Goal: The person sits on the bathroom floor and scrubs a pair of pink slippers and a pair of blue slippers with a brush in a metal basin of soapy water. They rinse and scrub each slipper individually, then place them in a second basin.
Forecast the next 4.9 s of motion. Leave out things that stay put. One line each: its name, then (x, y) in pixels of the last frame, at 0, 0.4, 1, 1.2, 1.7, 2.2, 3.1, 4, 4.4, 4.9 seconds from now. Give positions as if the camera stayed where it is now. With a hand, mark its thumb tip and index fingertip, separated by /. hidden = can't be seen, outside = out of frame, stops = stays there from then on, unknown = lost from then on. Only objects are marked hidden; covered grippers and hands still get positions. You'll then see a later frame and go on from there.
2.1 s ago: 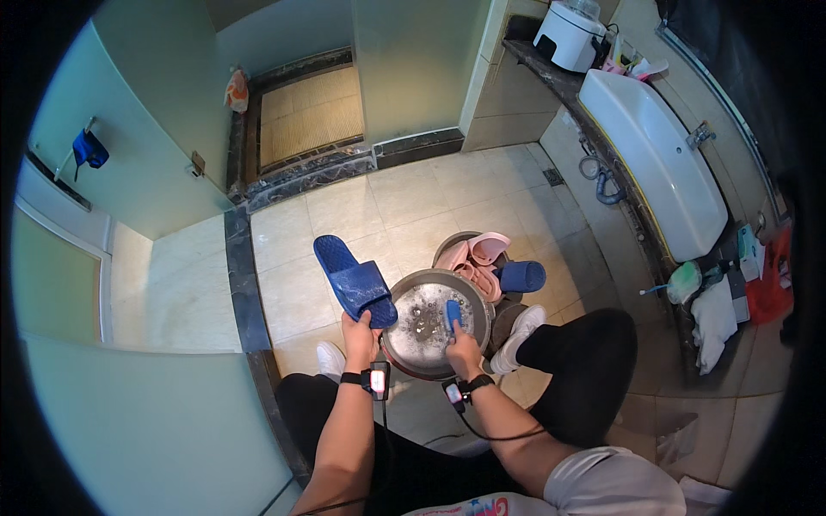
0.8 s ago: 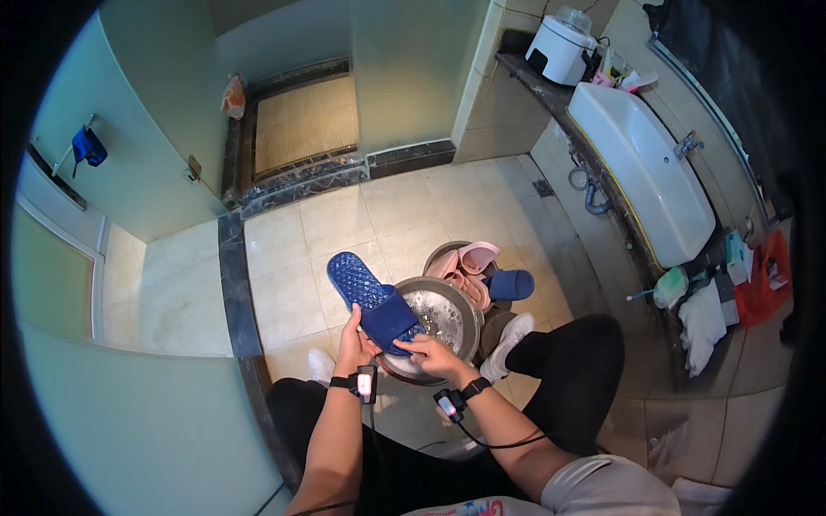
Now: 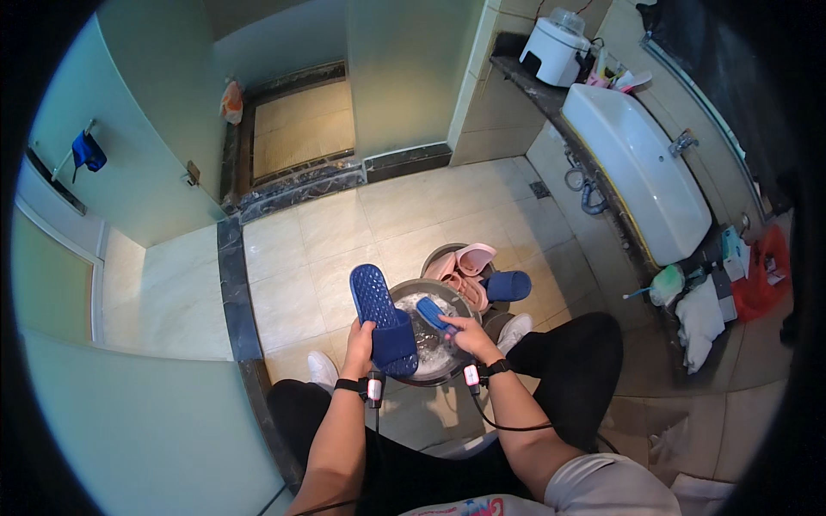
dark blue slipper: (383, 321) (414, 349) (408, 337) (404, 331) (388, 342) (383, 348) (396, 354) (402, 352) (395, 343) (404, 342)
blue scrub brush: (434, 315) (428, 308) (433, 305) (440, 308) (426, 300) (439, 311) (415, 323) (416, 338) (438, 327) (402, 356)
left hand: (373, 325)/(378, 317) (399, 343)/(408, 344) (394, 328)/(402, 327) (397, 337)/(403, 335) (390, 369)/(383, 362) (381, 373)/(367, 367) (387, 374)/(376, 363) (394, 373)/(386, 356) (384, 375)/(374, 362) (391, 372)/(384, 358)
right hand: (455, 338)/(435, 318) (468, 326)/(436, 316) (424, 321)/(424, 313) (426, 314)/(430, 320) (437, 323)/(438, 314) (443, 328)/(442, 323) (433, 335)/(427, 328) (433, 355)/(423, 346) (436, 344)/(438, 339) (436, 371)/(423, 354)

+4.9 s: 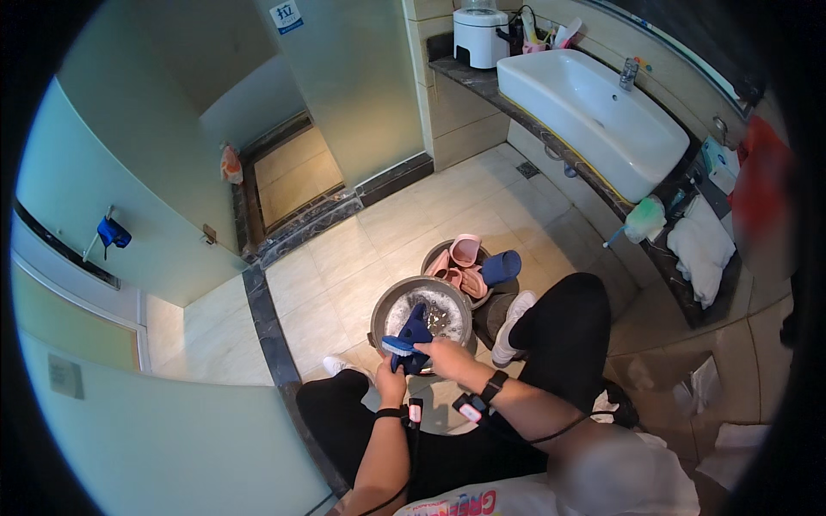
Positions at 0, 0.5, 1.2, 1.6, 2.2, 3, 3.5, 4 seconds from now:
dark blue slipper: (412, 338) (414, 353) (399, 352) (405, 349) (466, 256) (478, 247) stops
blue slipper: (499, 267) (499, 267) (499, 267) (499, 267) (499, 267) (499, 267) (497, 266) (489, 254)
blue scrub brush: (399, 346) (420, 321) (406, 331) (424, 313) (469, 254) (499, 241) (518, 236) (509, 228)
left hand: (401, 366)/(393, 354) (396, 368)/(387, 355) (398, 358)/(395, 353) (392, 356)/(393, 353) (430, 287)/(425, 294) (465, 287)/(450, 278) (506, 293)/(505, 283) (494, 282)/(482, 272)
right hand: (433, 355)/(419, 342) (437, 338)/(432, 332) (434, 354)/(425, 335) (442, 329)/(440, 328) (482, 266)/(486, 264) (513, 244)/(512, 246) (532, 239)/(532, 241) (524, 227)/(522, 230)

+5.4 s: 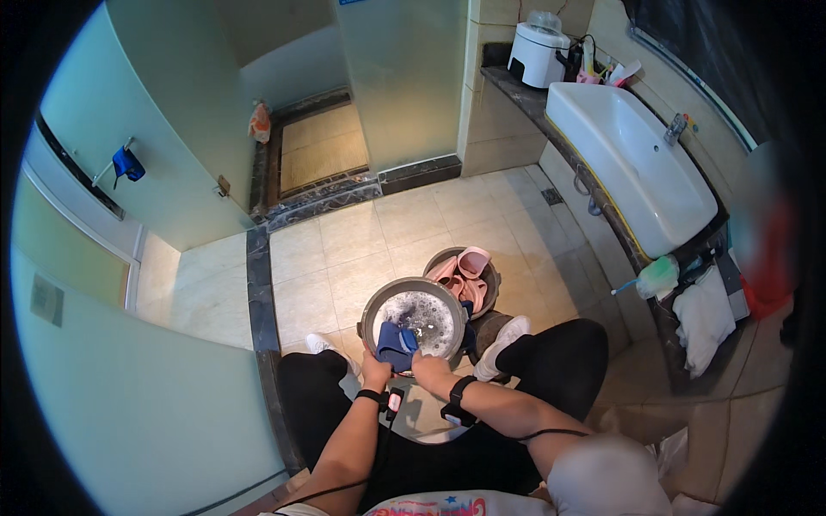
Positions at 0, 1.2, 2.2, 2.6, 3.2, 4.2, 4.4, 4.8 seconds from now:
blue slipper: (394, 346) (392, 336) (414, 334) (413, 344) (392, 301) (386, 309) (392, 326) (388, 326)
blue scrub brush: (409, 342) (385, 341) (435, 300) (428, 299) (462, 331) (408, 306) (398, 320) (433, 336)
left hand: (390, 364)/(378, 353) (373, 348)/(368, 338) (381, 350)/(385, 347) (393, 343)/(380, 309) (408, 321)/(399, 313) (402, 315)/(392, 323) (401, 326)/(397, 332) (395, 326)/(388, 328)
right hand: (423, 365)/(425, 353) (410, 369)/(408, 356) (427, 326)/(430, 323) (441, 328)/(436, 326) (465, 338)/(464, 330) (415, 345)/(421, 326) (404, 357)/(407, 339) (438, 347)/(441, 341)

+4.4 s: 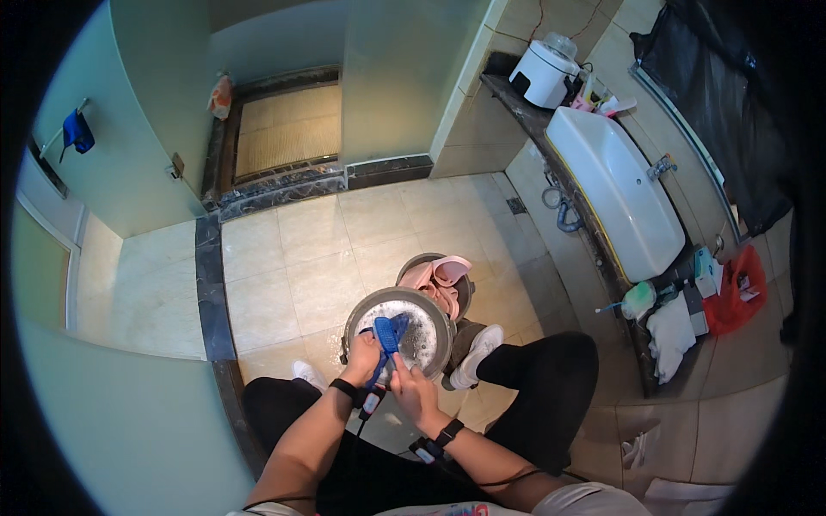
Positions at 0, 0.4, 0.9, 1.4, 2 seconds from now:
blue slipper: (385, 346) (377, 347) (369, 351) (366, 347) (369, 342)
blue scrub brush: (386, 337) (410, 347) (387, 330) (377, 342) (401, 332)
left hand: (382, 340)/(379, 347) (376, 341)/(370, 344) (368, 337)/(364, 340) (365, 338)/(358, 340) (364, 333)/(357, 336)
right hand: (395, 377)/(397, 357) (417, 360)/(418, 353) (397, 362)/(396, 342) (384, 381)/(385, 361) (411, 361)/(412, 349)

